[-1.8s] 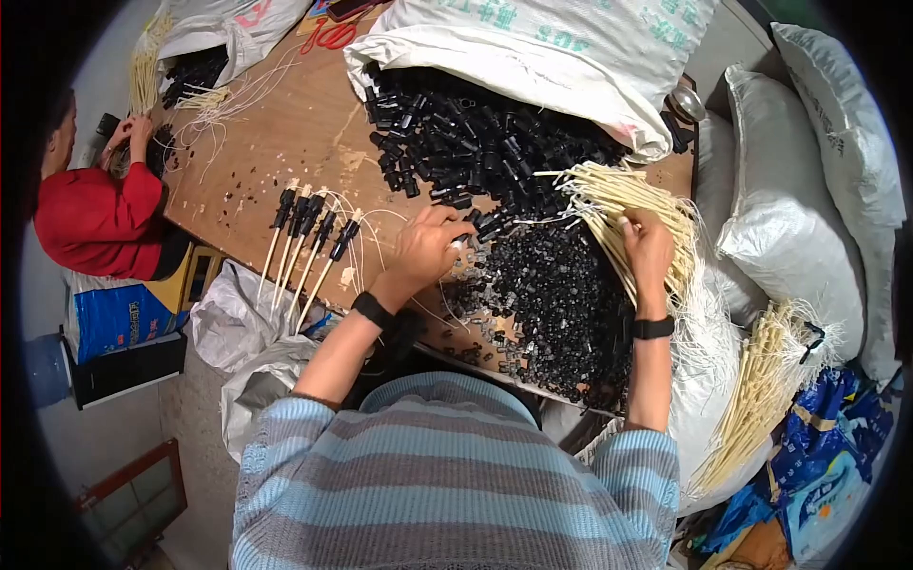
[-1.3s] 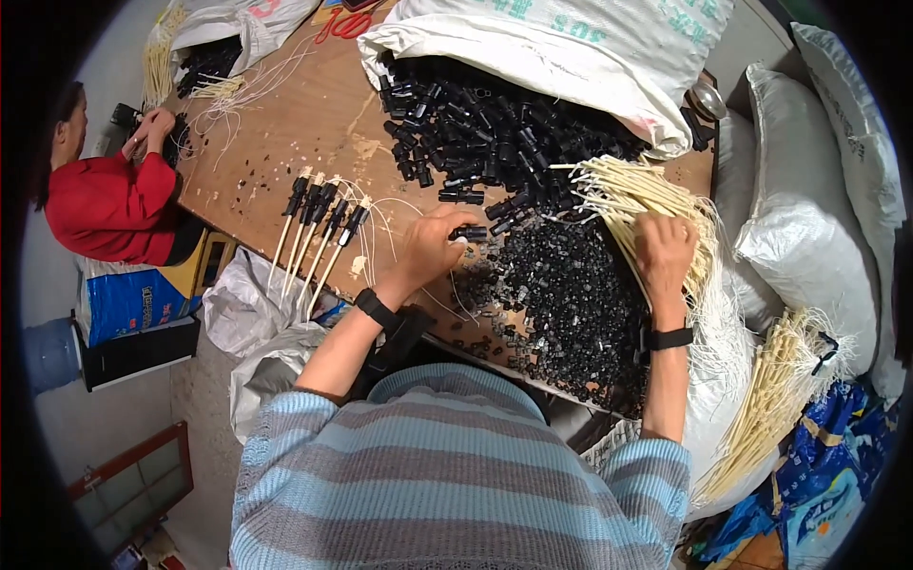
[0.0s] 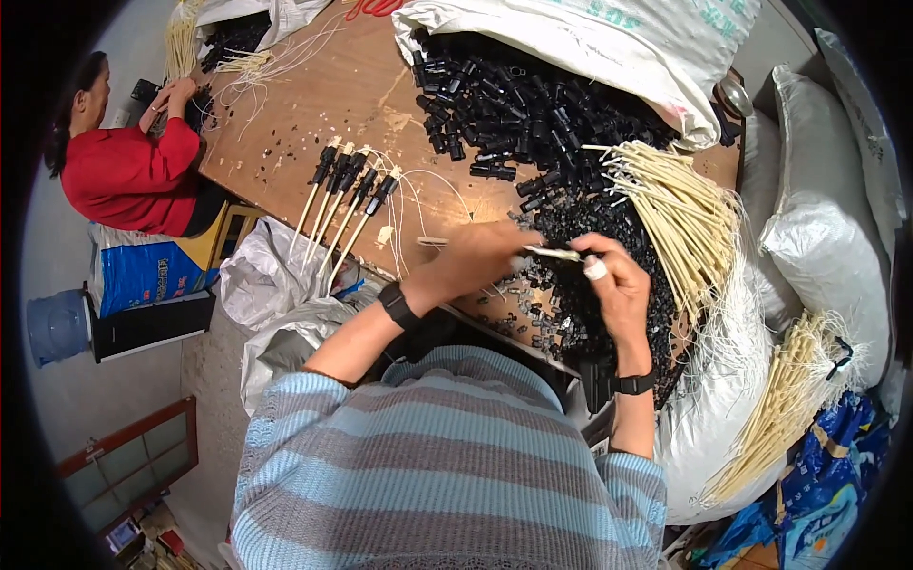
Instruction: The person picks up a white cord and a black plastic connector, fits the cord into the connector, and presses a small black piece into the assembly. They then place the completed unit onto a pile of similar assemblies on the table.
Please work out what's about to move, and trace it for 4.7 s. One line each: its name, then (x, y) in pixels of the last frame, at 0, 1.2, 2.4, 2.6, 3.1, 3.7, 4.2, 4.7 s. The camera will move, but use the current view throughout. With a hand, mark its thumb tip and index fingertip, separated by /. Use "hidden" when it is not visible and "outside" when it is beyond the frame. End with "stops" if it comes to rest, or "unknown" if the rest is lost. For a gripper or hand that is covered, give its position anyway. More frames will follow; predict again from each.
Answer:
black plastic connector: hidden (517, 233) (513, 266) (528, 289) (525, 288) (527, 282) stops
cream stick with white cord: (542, 252) (530, 226) (509, 266) (520, 283) (518, 288) (534, 283) (534, 276) (531, 276)
left hand: (515, 262)/(540, 241) (526, 246)/(536, 232) (512, 275)/(535, 258) (516, 278)/(528, 274) (426, 219)/(434, 206) (534, 270)/(548, 266) (523, 275)/(538, 258) (514, 264)/(522, 256)
right hand: (584, 263)/(590, 284) (534, 279)/(538, 259) (538, 283)/(541, 274) (536, 282)/(536, 267) (537, 284)/(534, 280) (543, 275)/(536, 275) (541, 271)/(542, 259) (539, 274)/(539, 266)

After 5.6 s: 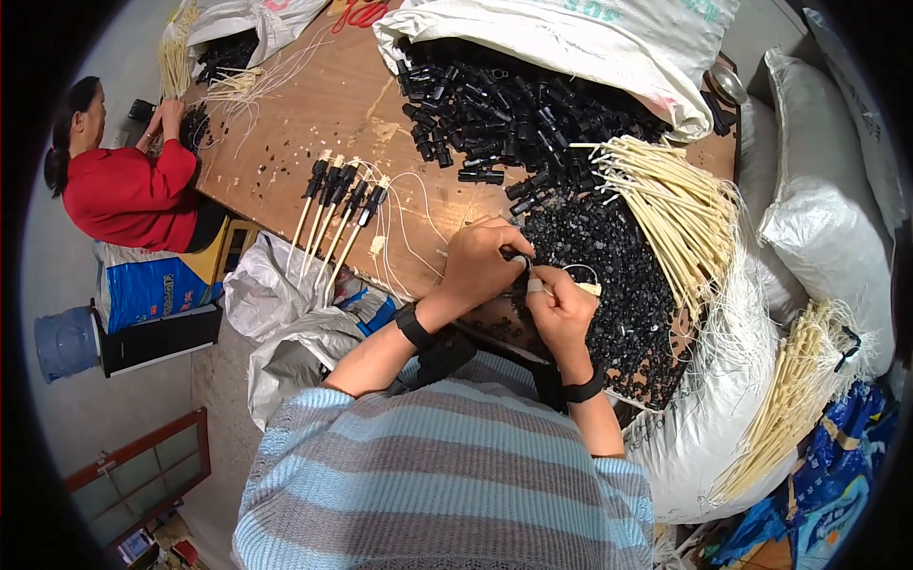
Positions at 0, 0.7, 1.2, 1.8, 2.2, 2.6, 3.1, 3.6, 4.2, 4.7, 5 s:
black plastic connector: (519, 282) (523, 266) (447, 228) (364, 191) (362, 196) (362, 196) (362, 196) (362, 196) (362, 196) hidden hidden
cream stick with white cord: (522, 282) (521, 266) (505, 282) (348, 220) (348, 223) (348, 223) (348, 223) (348, 223) (348, 223) hidden hidden
black plastic connector: (481, 177) (481, 177) (481, 177) (481, 177) (488, 187) (493, 197) (540, 287) (506, 246) (516, 272) (503, 285) (512, 294)
cream stick with white cord: hidden hidden hidden hidden (630, 238) (563, 225) (506, 270) (499, 250) (481, 264) (484, 281) (507, 293)
left hand: (514, 259)/(523, 250) (517, 278)/(527, 253) (512, 287)/(525, 257) (366, 198)/(358, 170) (482, 193)/(483, 179) (474, 211)/(494, 183) (524, 285)/(549, 262) (512, 264)/(523, 245) (496, 274)/(523, 256) (499, 274)/(510, 271) (468, 246)/(478, 228)
right hand: (534, 278)/(536, 273) (556, 288)/(540, 259) (530, 280)/(535, 273) (508, 297)/(509, 271) (665, 274)/(670, 270) (599, 269)/(600, 255) (550, 283)/(551, 271) (525, 287)/(532, 278) (538, 279)/(537, 270) (520, 287)/(521, 275) (530, 288)/(524, 278)

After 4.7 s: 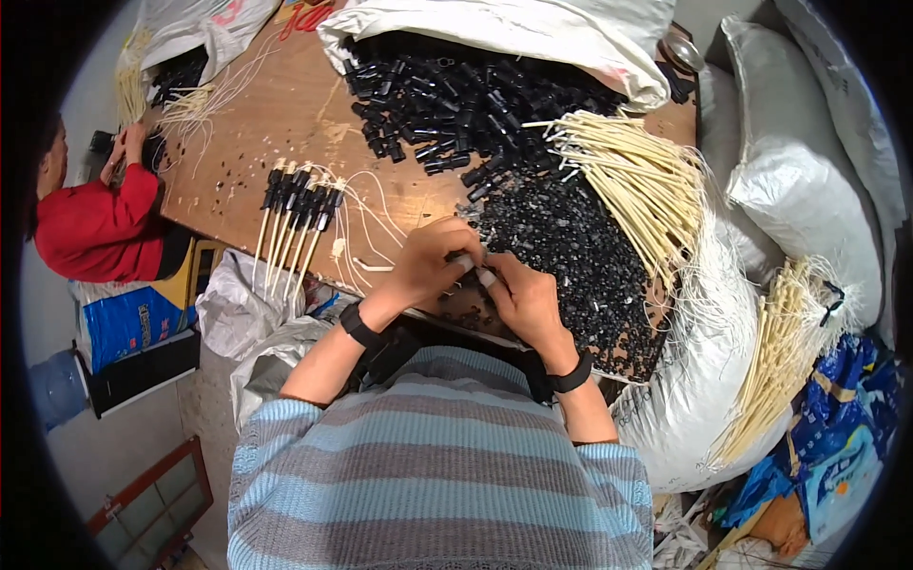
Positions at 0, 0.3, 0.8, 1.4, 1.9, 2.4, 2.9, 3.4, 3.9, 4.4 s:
black plastic connector: (468, 274) (478, 281) (485, 282) (479, 271) (492, 272) (489, 264) (490, 261) (389, 225) (308, 199) hidden
cream stick with white cord: (449, 272) (474, 281) (480, 283) (473, 271) (484, 273) (472, 258) (465, 248) (453, 258) (298, 231) hidden
left hand: (464, 263)/(474, 259) (430, 238)/(437, 219) (440, 242)/(450, 235) (456, 237)/(459, 228) (476, 255)/(493, 243) (482, 249)/(494, 242) (473, 258)/(494, 235) (475, 273)/(484, 254) (307, 214)/(298, 186) (456, 203)/(482, 194)
right hand: (487, 274)/(486, 262) (497, 274)/(490, 265) (505, 274)/(500, 272) (493, 261)/(491, 258) (500, 250)/(501, 252) (502, 261)/(501, 254) (507, 270)/(496, 264) (490, 266)/(510, 267) (499, 262)/(503, 246) (630, 243)/(632, 239)

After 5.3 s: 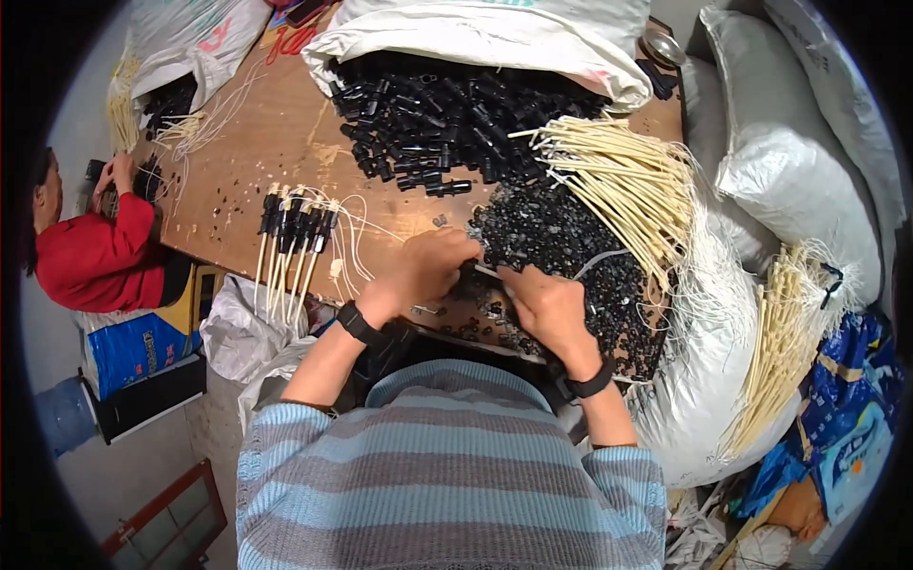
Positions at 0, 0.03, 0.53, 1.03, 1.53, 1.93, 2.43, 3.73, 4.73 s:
black plastic connector: (466, 266) (467, 264) (433, 232) (465, 255) (476, 270) (469, 286) (489, 290) (497, 283) (471, 265)
cream stick with white cord: (492, 274) (488, 270) (428, 238) (447, 259) (448, 270) (455, 281) (472, 292) (491, 283) (429, 272)
left hand: (447, 257)/(462, 247) (447, 260)/(464, 249) (434, 250)/(448, 227) (449, 266)/(470, 243) (455, 278)/(480, 257) (458, 280)/(473, 270) (378, 247)/(376, 240) (490, 271)/(495, 257) (451, 277)/(461, 263)
right hand: (515, 289)/(505, 273) (517, 287)/(511, 267) (562, 269)/(563, 281) (500, 277)/(498, 267) (496, 277)/(492, 267) (487, 285)/(487, 272) (502, 281)/(499, 274) (504, 266)/(502, 266) (478, 281)/(484, 265)

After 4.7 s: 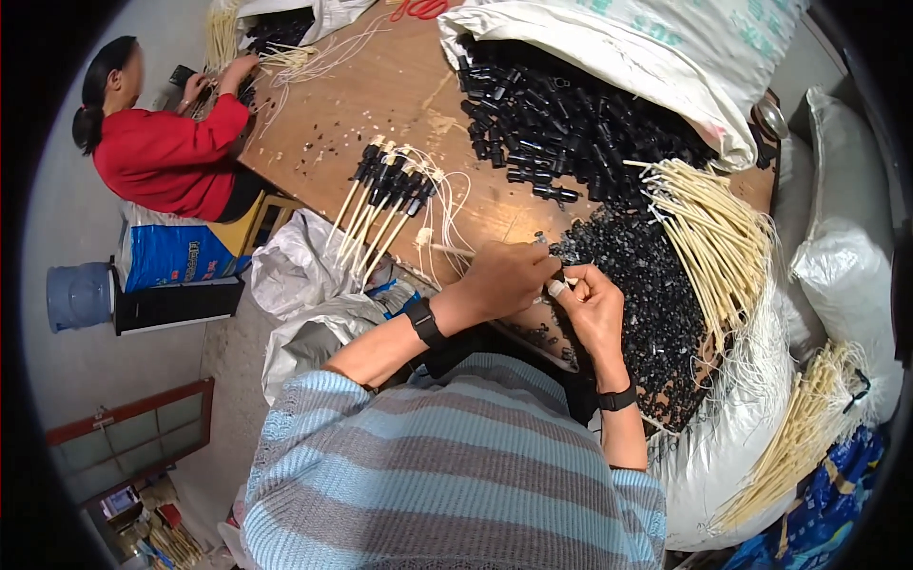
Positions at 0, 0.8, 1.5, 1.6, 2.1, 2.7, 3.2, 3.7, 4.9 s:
black plastic connector: (556, 194) (556, 204) (532, 229) (539, 264) (546, 242) (555, 262) (561, 284) (563, 305) (571, 291)
cream stick with white cord: hidden (677, 267) (589, 274) (573, 291) (543, 246) (530, 255) (546, 281) (548, 307) (567, 290)
left hand: (534, 278)/(549, 268) (542, 206)/(560, 187) (526, 243)/(549, 228) (529, 264)/(556, 256) (545, 257)/(549, 246) (536, 265)/(561, 252) (542, 294)/(574, 277) (520, 243)/(535, 235) (562, 276)/(574, 264)
right hand: (557, 289)/(567, 276) (699, 300)/(704, 298) (613, 308)/(614, 291) (603, 310)/(601, 298) (581, 296)/(586, 286) (586, 285)/(587, 276) (571, 295)/(571, 285) (576, 300)/(574, 295) (581, 281)/(575, 280)

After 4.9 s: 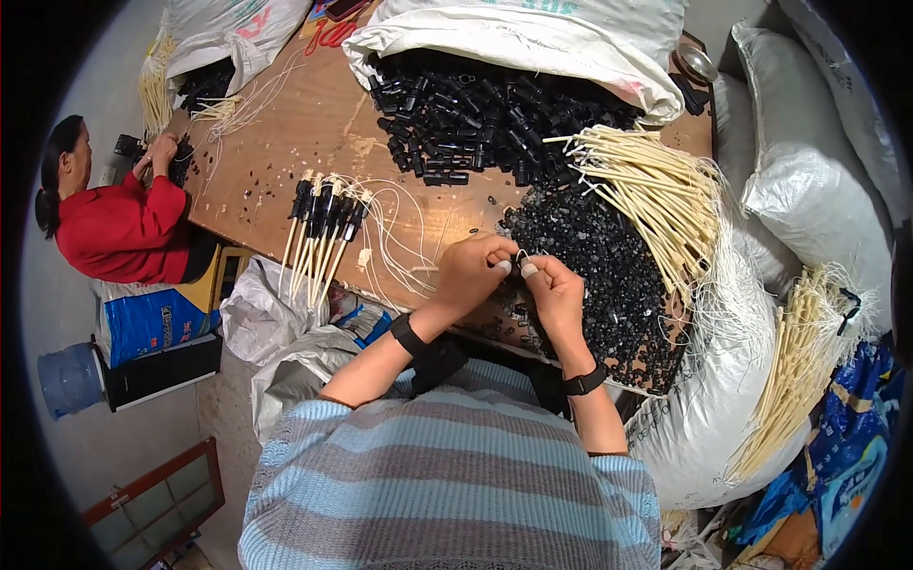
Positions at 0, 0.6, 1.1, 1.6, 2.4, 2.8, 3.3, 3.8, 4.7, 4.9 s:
black plastic connector: (515, 278) (521, 278) (443, 243) (370, 212) hidden hidden hidden hidden hidden hidden
cream stick with white cord: (512, 278) (504, 278) (455, 281) (353, 242) hidden hidden hidden hidden hidden hidden
black plastic connector: (445, 178) (445, 178) (445, 178) (445, 178) (465, 222) (470, 231) (462, 241) (481, 255) (492, 272) (497, 279)
cream stick with white cord: hidden hidden hidden hidden (524, 249) (521, 257) (445, 248) (471, 258) (471, 273) (476, 275)
left hand: (505, 266)/(514, 251) (504, 284)/(525, 261) (480, 289)/(495, 269) (399, 216)/(396, 182) (454, 229)/(469, 205) (452, 235)/(480, 215) (463, 249)/(471, 235) (477, 268)/(494, 250) (478, 283)/(501, 266) (480, 286)/(504, 271)
right hand: (524, 266)/(518, 267) (543, 270)/(536, 260) (505, 278)/(510, 264) (554, 253)/(560, 239) (559, 279)/(561, 266) (555, 286)/(557, 275) (567, 282)/(575, 288) (522, 279)/(518, 269) (521, 288)/(523, 285) (518, 291)/(517, 282)

